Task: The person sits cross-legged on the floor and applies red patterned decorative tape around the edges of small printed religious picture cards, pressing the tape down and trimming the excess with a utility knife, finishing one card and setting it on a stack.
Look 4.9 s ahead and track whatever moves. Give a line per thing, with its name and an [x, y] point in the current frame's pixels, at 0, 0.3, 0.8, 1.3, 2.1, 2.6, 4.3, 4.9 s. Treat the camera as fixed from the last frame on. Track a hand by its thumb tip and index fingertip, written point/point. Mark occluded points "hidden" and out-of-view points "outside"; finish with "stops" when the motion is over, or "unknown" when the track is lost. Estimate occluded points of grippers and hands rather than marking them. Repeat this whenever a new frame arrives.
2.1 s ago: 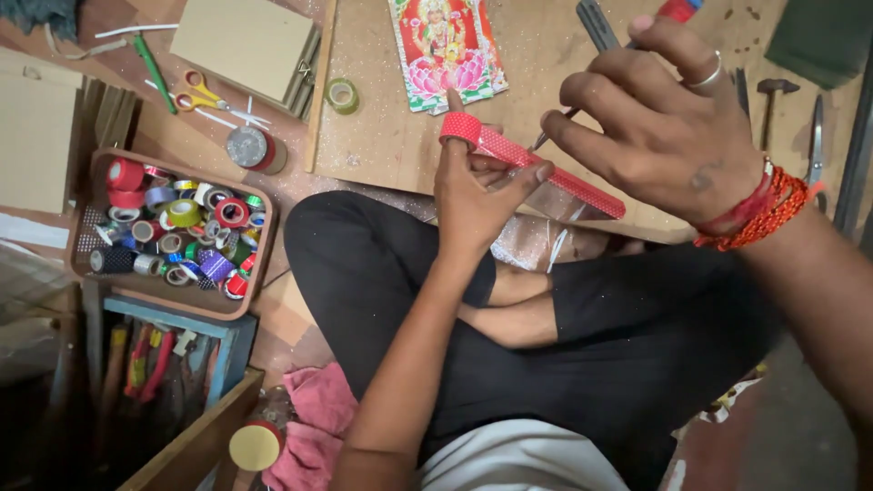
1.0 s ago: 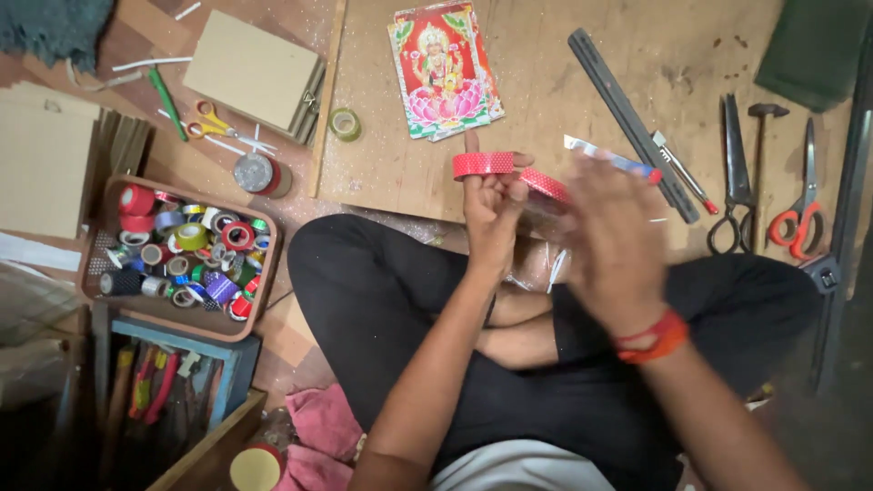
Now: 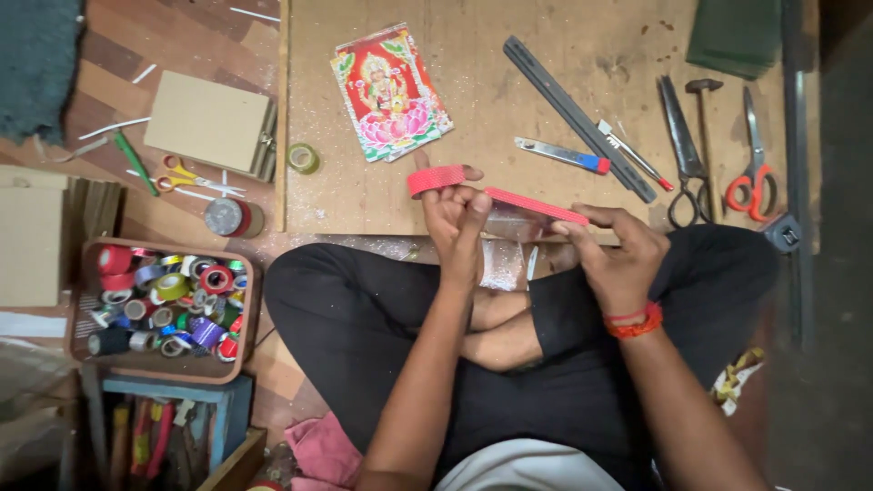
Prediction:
red patterned tape roll: [434, 180] [433, 197] [375, 197] [271, 156] [139, 184] stops
red-edged goddess picture card: [529, 215] [544, 235] [517, 254] [401, 107] outside outside outside hidden
blue and red utility knife: [563, 155] [563, 155] [563, 155] [563, 155] [542, 126] [530, 109] [541, 122] [541, 122]
cardboard backing sheet: [206, 121] [206, 121] [206, 121] [206, 121] [206, 121] [134, 110] [239, 204] [239, 204]
goddess and lotus picture card: [387, 94] [387, 94] [387, 94] [387, 94] [387, 94] [387, 94] [387, 94] [288, 60]
left hand: [487, 197]/[422, 151] [511, 219]/[418, 161] [489, 235]/[391, 166] [334, 161]/[324, 156] [258, 173]/[230, 171] [168, 147]/[120, 154] [293, 123]/[235, 65] [238, 99]/[231, 91]
right hand: [562, 220]/[580, 206] [569, 242]/[554, 216] [545, 267]/[581, 187] [502, 152]/[492, 156] [473, 99]/[473, 86] [564, 139]/[562, 118] unknown

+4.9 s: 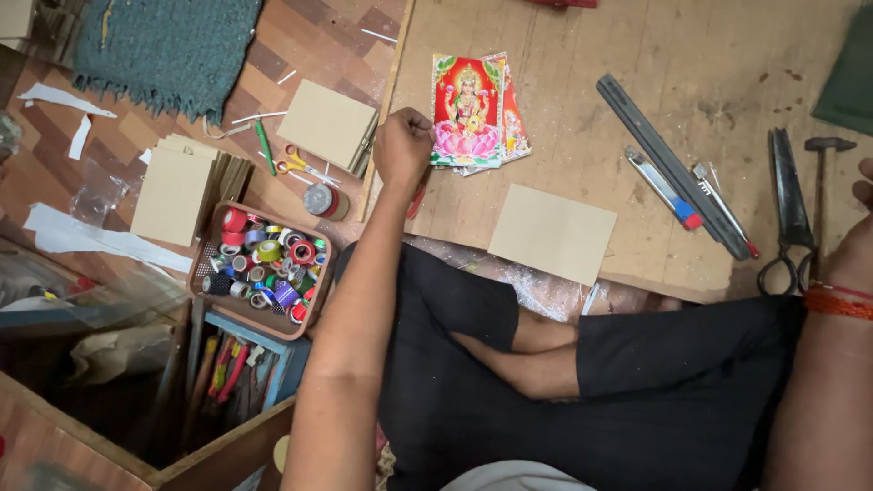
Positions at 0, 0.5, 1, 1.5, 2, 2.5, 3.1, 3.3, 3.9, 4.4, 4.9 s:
goddess and lotus picture card: [467, 110] [469, 110] [485, 105] [540, 212] [536, 239] [535, 241] [531, 240] [526, 240] [527, 244] [531, 247] [536, 250]
clear glass sheet: hidden hidden hidden hidden [638, 261] [543, 246] [537, 246] [534, 245] [534, 249] stops
left hand: [429, 135]/[426, 129] [413, 106]/[416, 103] [442, 119]/[448, 104] [489, 182]/[501, 167] [469, 243]/[474, 202] [475, 278]/[488, 237] [468, 276]/[480, 247] [468, 277]/[479, 248] [464, 279]/[476, 250] [477, 267]/[474, 226] [474, 222]/[489, 194]
right hand: outside/[865, 168] outside/[856, 161] outside/[870, 156] outside [671, 269]/[703, 239] [576, 311]/[585, 282] [571, 315]/[577, 263] [577, 307]/[575, 251] [572, 311]/[571, 252] [574, 315]/[575, 253] [568, 327]/[580, 276]

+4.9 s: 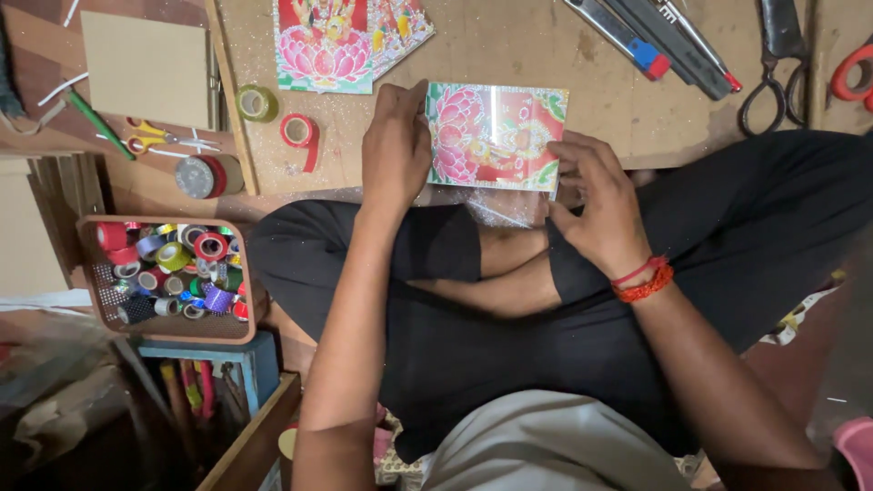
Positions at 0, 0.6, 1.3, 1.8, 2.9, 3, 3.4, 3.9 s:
red patterned tape roll: [297, 131] [297, 131] [297, 131] [297, 131] [509, 226] [522, 232] [536, 218] [531, 218]
goddess and lotus picture card: [496, 136] [491, 138] [486, 114] [477, 114] [477, 122] stops
clear glass sheet: [496, 136] [491, 138] [486, 114] [477, 114] [477, 122] stops
left hand: [418, 122]/[424, 82] [439, 195]/[435, 140] [422, 158]/[427, 117] [412, 156]/[407, 110] [470, 204]/[463, 202] [432, 181]/[426, 182] [395, 148]/[386, 153] [390, 150]/[381, 154]
right hand: [550, 204]/[550, 148] [546, 196]/[540, 164] [531, 190]/[532, 167] [523, 190]/[527, 165] [517, 226]/[516, 211] [525, 238]/[524, 219] [542, 227]/[535, 206] [542, 226]/[534, 206]

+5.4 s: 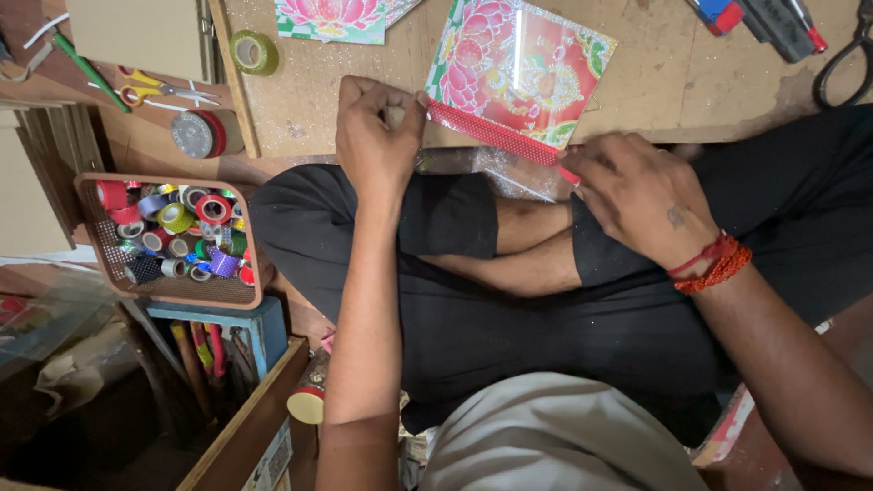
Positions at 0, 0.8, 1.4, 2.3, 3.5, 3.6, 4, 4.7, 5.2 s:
red patterned tape roll: [567, 175] [562, 160] [554, 157] [570, 155] [577, 154] [577, 153] [579, 154] hidden hidden
goddess and lotus picture card: [520, 71] [513, 71] [507, 74] [507, 99] [508, 107] [509, 106] [510, 107] [517, 104] [522, 101]
clear glass sheet: [520, 71] [513, 71] [507, 74] [507, 99] [508, 107] [509, 106] [510, 107] [517, 104] [522, 101]
left hand: [423, 98]/[408, 107] [559, 142]/[499, 72] [413, 93]/[345, 40] [437, 154]/[429, 115] [440, 168]/[433, 148] [441, 169]/[432, 150] [437, 180]/[429, 146] [462, 168]/[466, 131] [467, 166]/[470, 130]
right hand: [585, 190]/[565, 159] [589, 152]/[555, 134] [591, 161]/[550, 133] [583, 144]/[574, 133] [592, 147]/[578, 135] [592, 148]/[578, 136] [589, 149]/[580, 136] [575, 155]/[578, 136] [583, 150]/[562, 118]

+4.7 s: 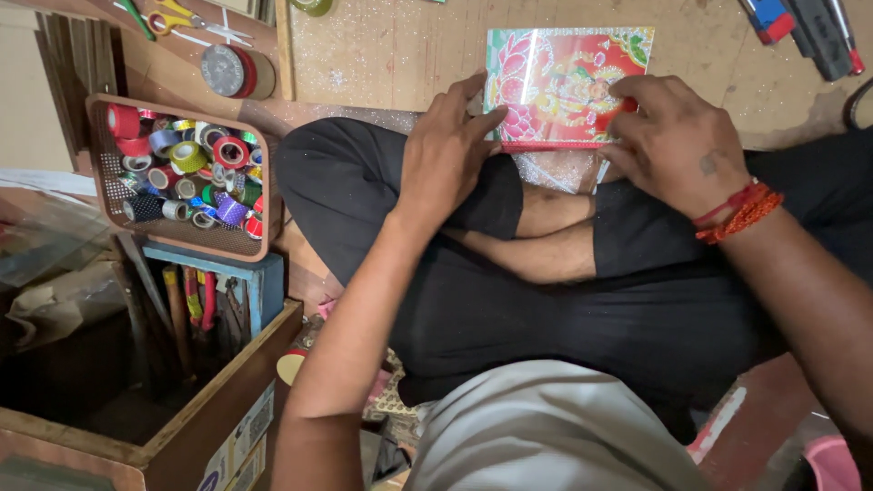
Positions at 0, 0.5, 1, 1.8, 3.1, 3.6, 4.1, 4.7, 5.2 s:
red patterned tape roll: hidden hidden hidden [622, 145] [575, 83] [591, 101] [585, 107] [568, 119] [517, 102]
goddess and lotus picture card: [567, 87] [572, 86] [568, 82] [572, 84] [677, 186] [667, 173] [684, 203] [683, 202] [635, 187]
clear glass sheet: [567, 87] [572, 86] [568, 82] [572, 84] [677, 186] [667, 173] [684, 203] [683, 202] [635, 187]
left hand: [493, 150]/[505, 111] [496, 149]/[507, 112] [483, 145]/[513, 113] [486, 131]/[507, 99] [621, 141]/[613, 72] [656, 179]/[631, 82] [652, 186]/[617, 87] [639, 191]/[602, 99] [587, 157]/[542, 75]
right hand: [609, 152]/[617, 133] [617, 149]/[603, 112] [549, 146]/[545, 91] [569, 170]/[559, 151] [692, 214]/[721, 205] [664, 225]/[713, 147] [739, 265]/[796, 211] [671, 200]/[667, 161] [722, 223]/[744, 211]

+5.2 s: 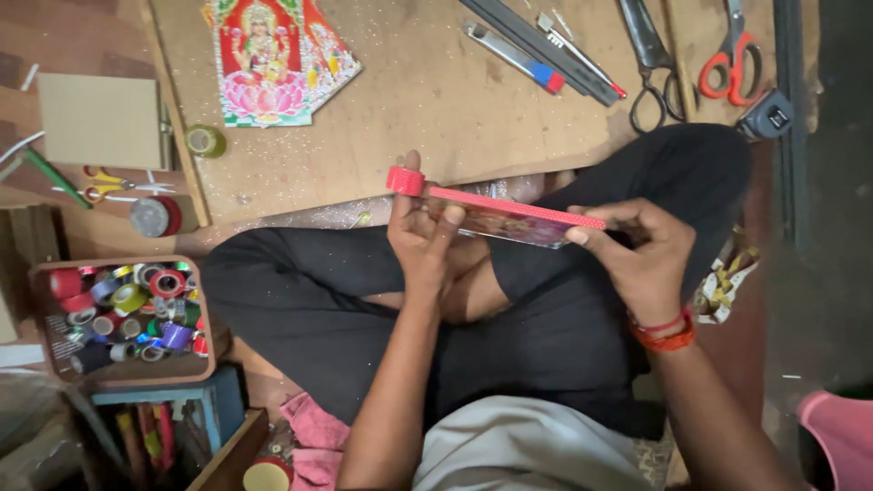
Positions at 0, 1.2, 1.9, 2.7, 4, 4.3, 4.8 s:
red patterned tape roll: [405, 181] [381, 195] [374, 203] [359, 214] [437, 248] [453, 260] [463, 258]
goddess and lotus picture card: [507, 220] [482, 239] [466, 228] [431, 160] [433, 149] stops
clear glass sheet: [507, 220] [482, 239] [466, 228] [431, 160] [433, 149] stops
left hand: [462, 207]/[413, 158] [408, 226]/[391, 170] [401, 226]/[385, 181] [390, 217]/[356, 193] [427, 263]/[417, 250] [374, 211]/[371, 212] [364, 195]/[359, 194]
right hand: [579, 227]/[590, 214] [556, 248]/[573, 237] [541, 212]/[576, 181] [458, 209]/[454, 197] [445, 265]/[444, 258] [447, 270]/[443, 252] [461, 272]/[444, 239]

